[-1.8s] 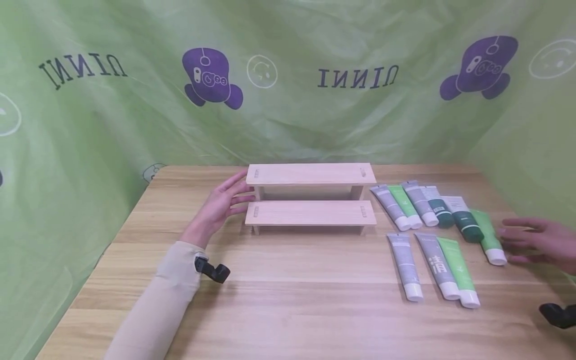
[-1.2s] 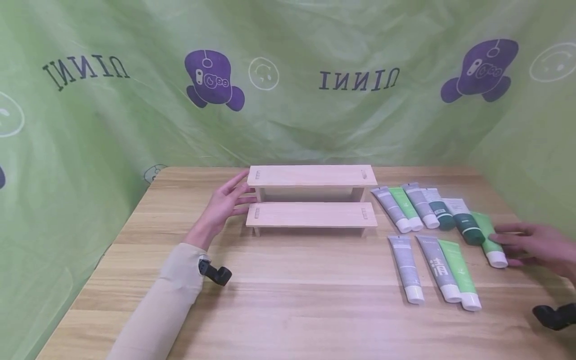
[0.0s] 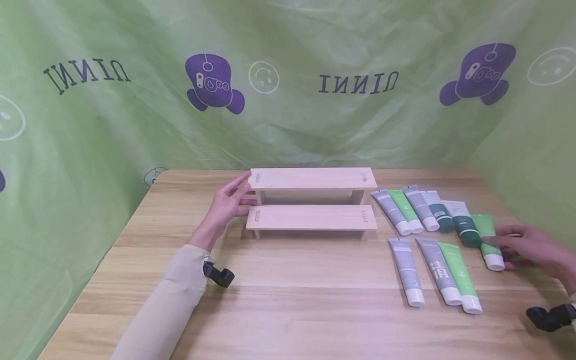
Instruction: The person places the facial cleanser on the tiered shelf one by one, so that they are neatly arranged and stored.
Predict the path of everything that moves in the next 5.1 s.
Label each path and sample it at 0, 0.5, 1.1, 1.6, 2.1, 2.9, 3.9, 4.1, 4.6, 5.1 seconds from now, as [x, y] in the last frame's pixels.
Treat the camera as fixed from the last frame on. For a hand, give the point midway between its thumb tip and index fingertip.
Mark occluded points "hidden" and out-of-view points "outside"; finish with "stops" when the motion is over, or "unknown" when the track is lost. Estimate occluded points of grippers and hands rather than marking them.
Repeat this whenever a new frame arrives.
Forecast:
light green cleanser tube: [488, 242] [491, 240] [498, 241] [485, 230] [452, 216] [384, 195] [315, 168] [304, 164] [282, 152] [269, 146]
right hand: [499, 236] [502, 237] [509, 237] [494, 229] [459, 215] [387, 194] [319, 167] [306, 163] [284, 152] [271, 145]

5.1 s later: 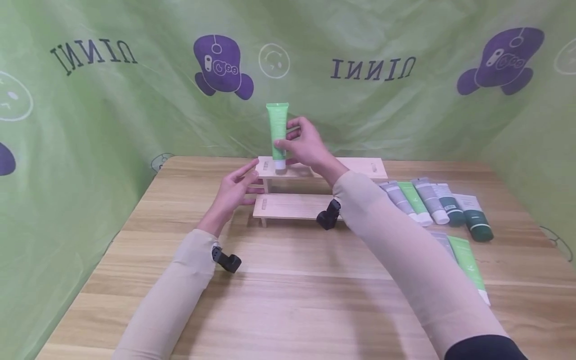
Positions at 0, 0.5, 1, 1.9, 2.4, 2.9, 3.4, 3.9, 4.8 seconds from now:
light green cleanser tube: [278, 135] [270, 133] [266, 135] stops
right hand: [280, 133] [272, 132] [268, 136] [267, 140] [267, 140] [270, 140] [290, 148] [323, 172] [422, 227]

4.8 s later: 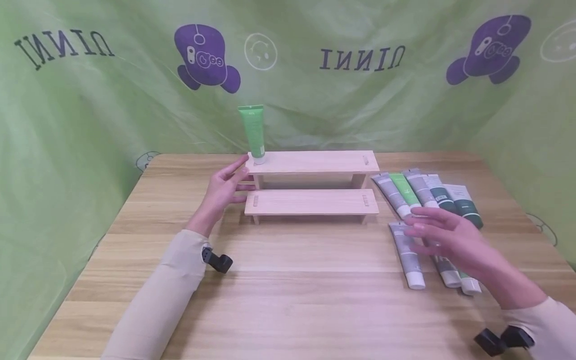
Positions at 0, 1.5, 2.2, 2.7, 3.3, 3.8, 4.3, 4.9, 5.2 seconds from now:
light green cleanser tube: [467, 279] [467, 279] [455, 258] [454, 258] [456, 259] [452, 251] [429, 236] [385, 208] [367, 196]

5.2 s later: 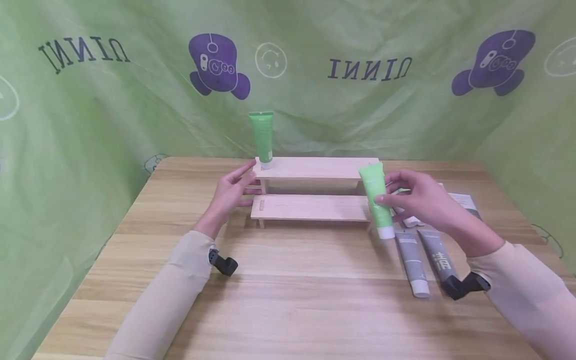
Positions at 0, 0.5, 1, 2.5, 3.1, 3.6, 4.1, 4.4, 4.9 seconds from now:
light green cleanser tube: [378, 201] [350, 171] [325, 147] [293, 138] stops
right hand: [380, 193] [353, 165] [328, 142] [297, 135] [295, 136] [297, 137] [316, 142] [337, 152] [380, 177]

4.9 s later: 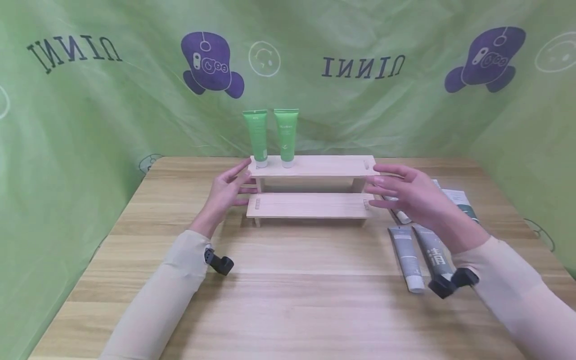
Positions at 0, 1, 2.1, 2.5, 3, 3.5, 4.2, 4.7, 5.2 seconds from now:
gray cleanser tube with white lettering: [435, 255] [435, 255] [435, 255] [430, 253] [426, 252] [424, 252] [419, 242] [401, 227] [373, 201]
right hand: [374, 175] [444, 236] [444, 248] [440, 247] [434, 246] [436, 246] [432, 235] [411, 217] [381, 191]

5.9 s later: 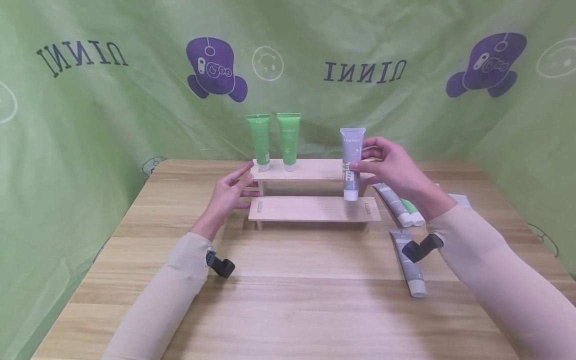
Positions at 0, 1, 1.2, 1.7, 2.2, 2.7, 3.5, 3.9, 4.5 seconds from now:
gray cleanser tube with white lettering: [352, 163] [324, 140] [321, 137] [315, 137] stops
right hand: [355, 157] [327, 135] [323, 133] [318, 133] [318, 135] [317, 136] [322, 135] [335, 144] [368, 175]

